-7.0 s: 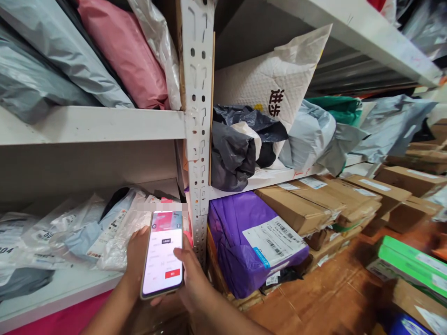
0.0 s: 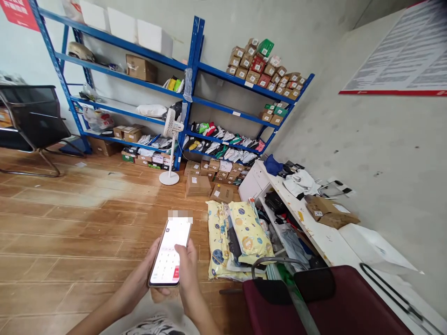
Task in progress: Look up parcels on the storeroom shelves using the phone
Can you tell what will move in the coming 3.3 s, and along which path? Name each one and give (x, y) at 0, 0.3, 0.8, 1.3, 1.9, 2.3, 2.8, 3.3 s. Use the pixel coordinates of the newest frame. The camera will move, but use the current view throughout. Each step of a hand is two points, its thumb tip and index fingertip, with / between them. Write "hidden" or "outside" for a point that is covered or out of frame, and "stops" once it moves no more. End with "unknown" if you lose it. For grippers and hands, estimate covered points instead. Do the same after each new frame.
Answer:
smartphone: (171, 251) (166, 250) (157, 250) (157, 248) (159, 248) (158, 248) (154, 244) (151, 244)
left hand: (161, 246)/(165, 236) (156, 248)/(157, 234) (146, 244)/(152, 235) (147, 240)/(156, 232) (148, 253)/(155, 234) (143, 270)/(152, 232) (142, 255)/(151, 231) (146, 250)/(150, 231)
right hand: (175, 242)/(174, 239) (168, 235)/(168, 236) (166, 251)/(161, 240) (164, 250)/(162, 238) (164, 257)/(162, 238) (166, 255)/(162, 237) (158, 238)/(158, 235) (157, 249)/(154, 235)

